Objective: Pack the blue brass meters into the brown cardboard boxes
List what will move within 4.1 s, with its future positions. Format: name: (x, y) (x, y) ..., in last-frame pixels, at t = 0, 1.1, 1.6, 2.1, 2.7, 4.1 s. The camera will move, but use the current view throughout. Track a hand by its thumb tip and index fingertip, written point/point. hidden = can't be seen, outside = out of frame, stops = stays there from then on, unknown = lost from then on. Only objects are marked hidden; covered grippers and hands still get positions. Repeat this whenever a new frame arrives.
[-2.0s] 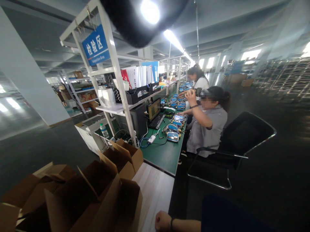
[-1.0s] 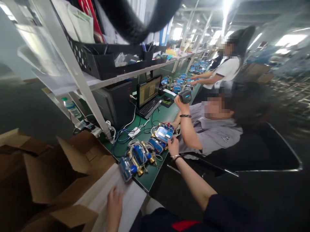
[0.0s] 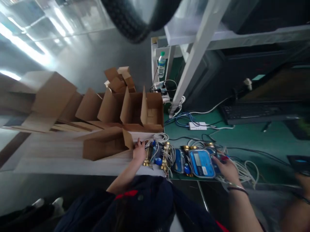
blue brass meter: (149, 153) (53, 165) (49, 176) (42, 175) (5, 185) outside
blue brass meter: (159, 153) (109, 155) (114, 153) (114, 153) (116, 153) (108, 156)
blue brass meter: (180, 161) (129, 161) (134, 159) (134, 159) (133, 160) (124, 157)
blue brass meter: (201, 163) (142, 162) (149, 160) (149, 160) (143, 158) (115, 168)
blue brass meter: (220, 161) (158, 162) (159, 166) (157, 175) (152, 167) (123, 183)
left hand: (144, 152)/(144, 143) (98, 157)/(102, 148) (96, 159)/(97, 150) (92, 158)/(96, 150) (104, 153)/(101, 150) (85, 148)/(84, 139)
right hand: (213, 156)/(216, 153) (160, 161)/(165, 154) (165, 164)/(168, 157) (169, 167)/(169, 158) (163, 163)/(169, 158) (106, 154)/(111, 146)

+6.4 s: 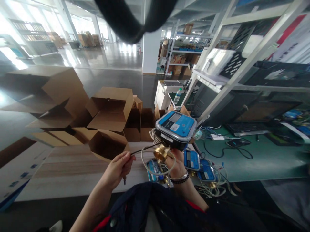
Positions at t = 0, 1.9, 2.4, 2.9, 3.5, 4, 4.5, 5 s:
blue brass meter: (174, 129) (121, 152) (111, 155) hidden hidden (127, 161) hidden hidden
brown cardboard box: (109, 145) (110, 146) (130, 163) (129, 162) (129, 161) (130, 158) (131, 169) (128, 162)
left hand: (132, 154)/(134, 161) (98, 140)/(94, 139) (104, 162)/(106, 162) unknown
right hand: (168, 135)/(163, 132) (130, 146)/(130, 145) (119, 155)/(117, 150) (126, 165)/(128, 167) (123, 159)/(123, 159) (137, 159)/(141, 149) (144, 162)/(139, 158) (137, 176)/(129, 159)

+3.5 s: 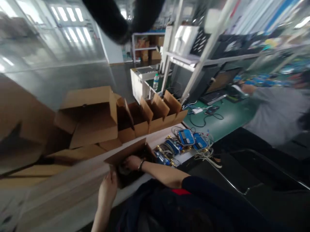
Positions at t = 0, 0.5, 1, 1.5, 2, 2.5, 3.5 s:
brown cardboard box: (132, 164) (132, 161) (137, 171) (133, 166) (135, 169) (120, 178) (47, 229)
brown cardboard box: (90, 118) (90, 118) (90, 118) (90, 118) (90, 118) (90, 118) (141, 128)
left hand: (110, 176)/(114, 180) (122, 165)/(121, 160) (119, 179)/(121, 173) (132, 180)/(132, 165) (130, 187)/(127, 173) (109, 211)/(110, 202) (117, 182)/(108, 169)
right hand: (127, 166)/(126, 167) (141, 159)/(140, 148) (148, 159)/(142, 158) (147, 175)/(133, 164) (143, 168)/(145, 150) (131, 175)/(128, 155) (166, 142)/(166, 147)

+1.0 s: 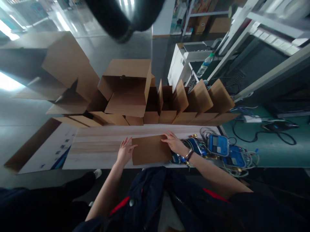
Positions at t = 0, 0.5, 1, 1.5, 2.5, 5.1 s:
blue brass meter: (178, 157) (178, 157) (178, 157) (178, 157) hidden (197, 149)
brown cardboard box: (151, 150) (149, 144) (149, 147) (136, 148) (86, 156) (86, 156)
brown cardboard box: (126, 88) (126, 88) (126, 88) (126, 88) (184, 116) (131, 138)
left hand: (135, 148)/(138, 145) (145, 155)/(148, 143) (142, 159)/(143, 147) (122, 166)/(125, 160) (135, 152)/(130, 139) (201, 187)/(211, 156)
right hand: (165, 145)/(159, 141) (159, 157)/(150, 142) (158, 150)/(165, 135) (145, 150)/(148, 133) (208, 143)/(204, 148) unknown

